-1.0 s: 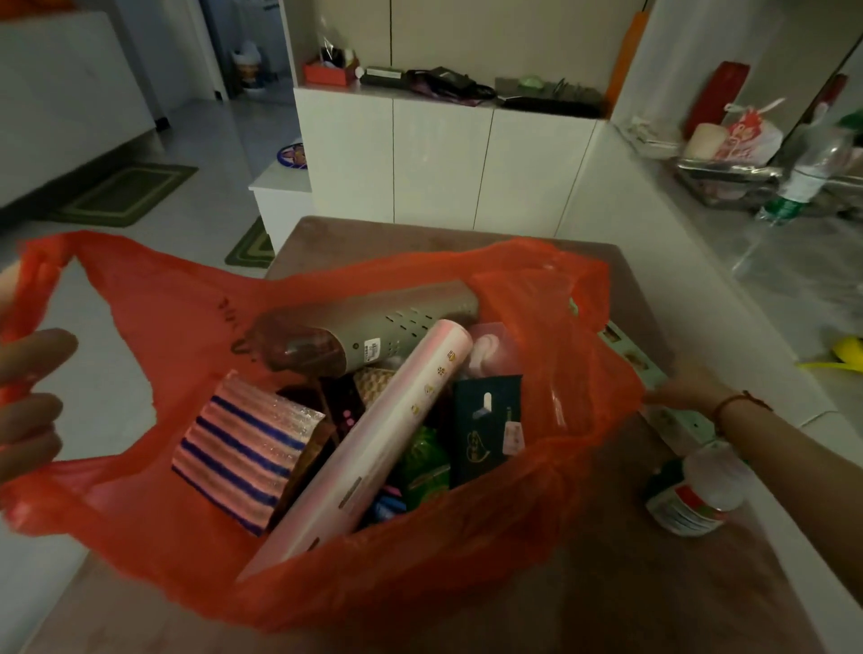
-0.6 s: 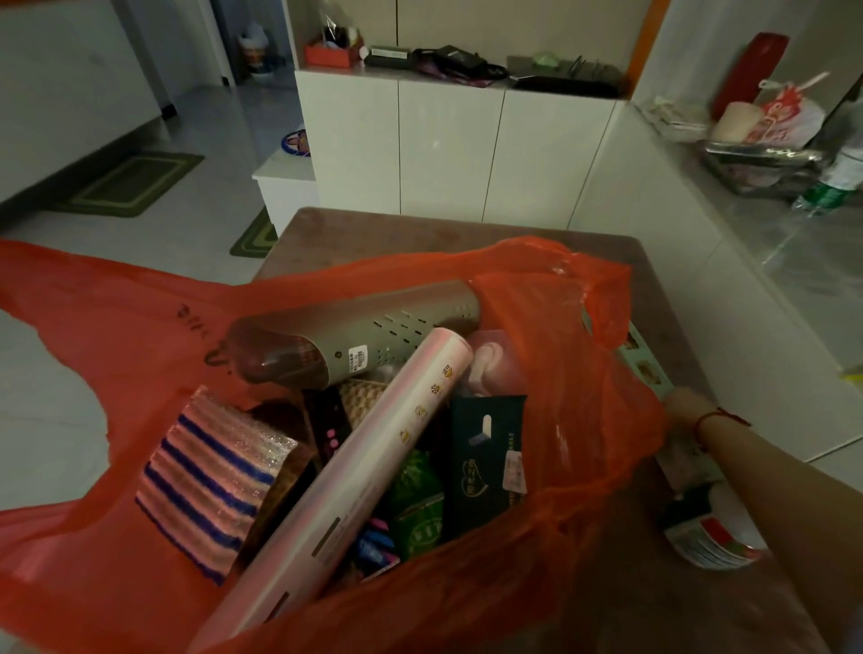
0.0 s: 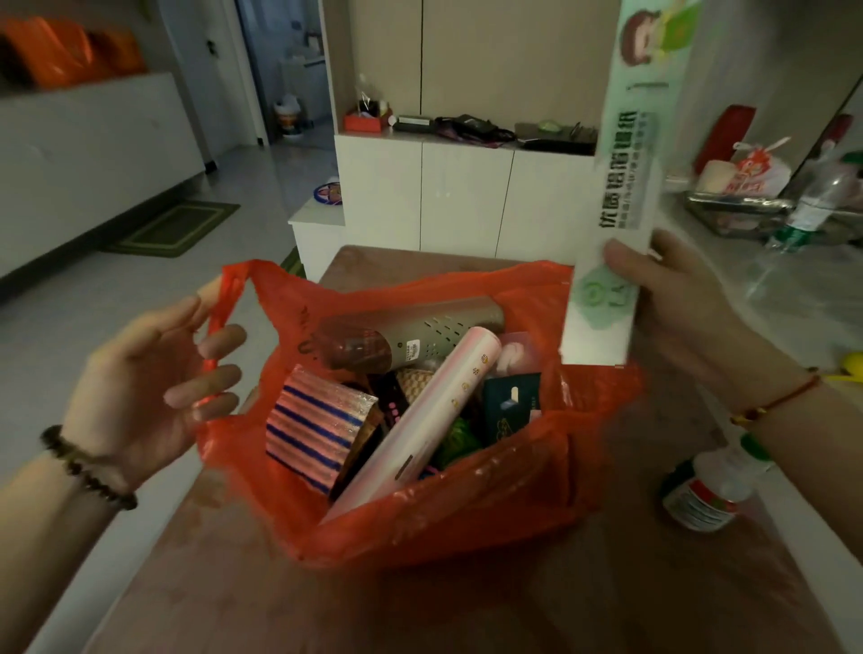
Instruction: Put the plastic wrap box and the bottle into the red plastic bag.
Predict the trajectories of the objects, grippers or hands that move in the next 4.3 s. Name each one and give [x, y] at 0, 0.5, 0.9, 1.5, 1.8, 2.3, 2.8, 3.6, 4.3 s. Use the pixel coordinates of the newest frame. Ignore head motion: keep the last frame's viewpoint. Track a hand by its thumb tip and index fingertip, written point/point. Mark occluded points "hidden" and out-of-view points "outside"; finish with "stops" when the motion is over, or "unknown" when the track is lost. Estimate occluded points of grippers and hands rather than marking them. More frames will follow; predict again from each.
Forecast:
red plastic bag: [418, 432] [424, 473] [421, 465] [432, 457] [449, 454] [452, 464] [442, 479] [443, 458] [434, 470]
long light green wrap box: [630, 169] [400, 337] [433, 364] [420, 410] [444, 429] stops
white bottle with green cap: [712, 488] [712, 488] [712, 488] [712, 488] [712, 488] [736, 489] [559, 302] [396, 389] [396, 389]
left hand: [195, 306]/[247, 286] [153, 261]/[192, 261] [191, 248]/[212, 254] [222, 213]/[239, 230] [292, 239]/[313, 247] [295, 265]/[322, 263] [274, 268]/[300, 273] [294, 267]/[327, 260] [251, 189]/[265, 214]
right hand: [624, 253]/[602, 229] [475, 406]/[480, 338] [520, 422]/[512, 356] [511, 438]/[500, 375] [683, 351]/[696, 321] [732, 454]/[758, 442] [602, 256]/[627, 245] [592, 366]/[616, 377] [624, 174]/[614, 183]

